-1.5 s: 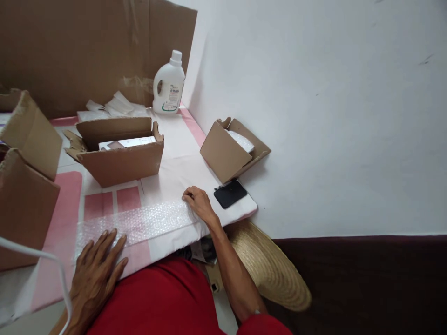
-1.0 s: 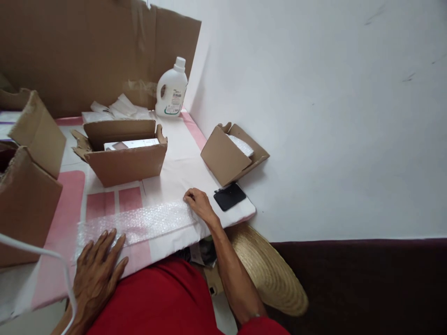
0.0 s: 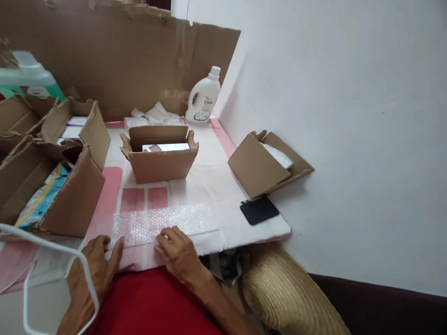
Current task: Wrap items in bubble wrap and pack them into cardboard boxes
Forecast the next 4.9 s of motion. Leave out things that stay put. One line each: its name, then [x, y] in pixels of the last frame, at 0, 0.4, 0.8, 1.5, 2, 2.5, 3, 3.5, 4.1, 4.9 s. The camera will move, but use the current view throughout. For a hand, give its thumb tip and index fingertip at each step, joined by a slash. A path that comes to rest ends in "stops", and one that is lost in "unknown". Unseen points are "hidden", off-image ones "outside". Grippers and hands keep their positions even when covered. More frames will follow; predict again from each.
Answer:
bubble wrap sheet: [162, 224] [166, 223] [188, 218] [193, 217] [190, 219] [201, 213] [198, 209] [195, 210] [177, 111] [158, 127]
left hand: [122, 242]/[111, 240] [122, 240]/[112, 246] [171, 225]/[161, 225] [185, 230]/[181, 231] [162, 233]/[151, 230] [191, 236]/[185, 237] [188, 239]/[196, 222] [184, 240]/[194, 224] [156, 192]/[155, 172] [155, 139]/[155, 140]
right hand: [158, 244]/[157, 244] [153, 249]/[153, 244] [157, 253]/[154, 247] [183, 252]/[177, 241] [184, 243]/[180, 231] [193, 234]/[187, 235] [203, 220]/[206, 214] [194, 206]/[203, 207] [191, 121]/[192, 122] [176, 142]/[175, 140]

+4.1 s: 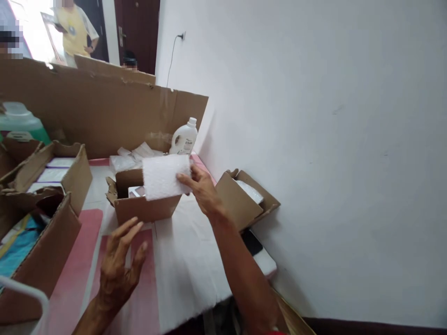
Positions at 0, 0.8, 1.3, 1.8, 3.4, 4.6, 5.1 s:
bubble wrap sheet: [166, 176] [149, 196] [220, 159] stops
cardboard box with white carton: [145, 200] [145, 200] [144, 193] [138, 202] [213, 166] [216, 168] [216, 168]
left hand: [141, 244]/[142, 224] [143, 186]/[142, 184] [130, 217]/[116, 210] [134, 224]/[118, 215] [209, 175]/[203, 168] unknown
right hand: [177, 174]/[178, 172] [162, 185]/[161, 184] [178, 203]/[175, 192] [177, 216]/[181, 205] [237, 188]/[242, 180] [149, 209]/[142, 208] [125, 176]/[120, 173]

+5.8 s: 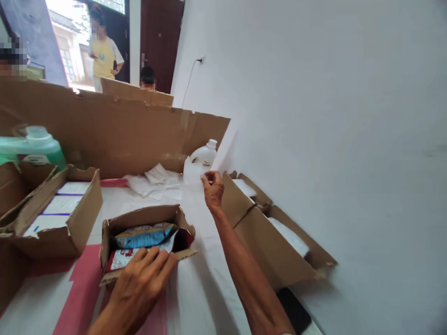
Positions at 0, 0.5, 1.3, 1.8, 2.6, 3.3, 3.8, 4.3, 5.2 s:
bubble wrap sheet: [198, 177] [237, 294] outside outside outside outside outside outside outside
left hand: [160, 263]/[175, 255] [202, 304]/[192, 267] outside outside outside outside outside outside outside
right hand: [204, 176]/[207, 175] [241, 283]/[249, 280] outside outside outside/[176, 289] outside outside outside outside

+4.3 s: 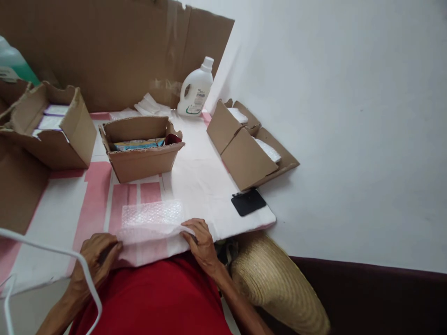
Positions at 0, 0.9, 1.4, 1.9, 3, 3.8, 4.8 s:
bubble wrap sheet: [152, 230] [152, 219] [155, 218] [154, 217] [167, 212] [170, 216] [165, 205]
left hand: [118, 246]/[119, 243] [126, 236]/[123, 235] unknown
right hand: [183, 231]/[181, 229] [183, 219]/[184, 225] [192, 219]/[189, 212] [156, 234]/[152, 226] [161, 241]/[159, 234] [186, 244]/[180, 235] [186, 228]/[190, 208]

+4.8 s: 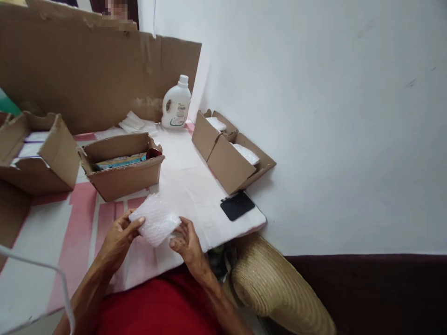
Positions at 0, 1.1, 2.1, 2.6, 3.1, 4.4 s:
cardboard box with snack packets: [123, 167] [123, 167] [123, 167] [124, 169] [153, 161] [217, 169]
bubble wrap sheet: [155, 220] [129, 158] [224, 163] stops
left hand: [144, 218]/[146, 213] [87, 200]/[100, 202] [104, 197]/[92, 187] [106, 194]/[95, 184] [135, 179]/[132, 170] [100, 163]/[88, 145]
right hand: [170, 242]/[176, 220] [120, 146]/[133, 145] [165, 141]/[162, 143] [168, 174]/[160, 163] [180, 195]/[199, 176] [158, 199]/[156, 192]

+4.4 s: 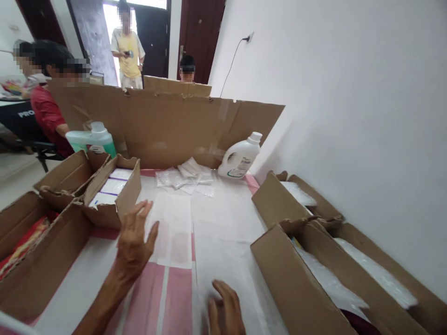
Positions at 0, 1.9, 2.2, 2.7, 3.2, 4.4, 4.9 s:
cardboard box with purple-and-white packs: [114, 191] [186, 239] [190, 245] stops
left hand: [158, 224]/[153, 203] [164, 255]/[176, 251] outside outside [110, 334]/[127, 332] outside outside/[161, 313]

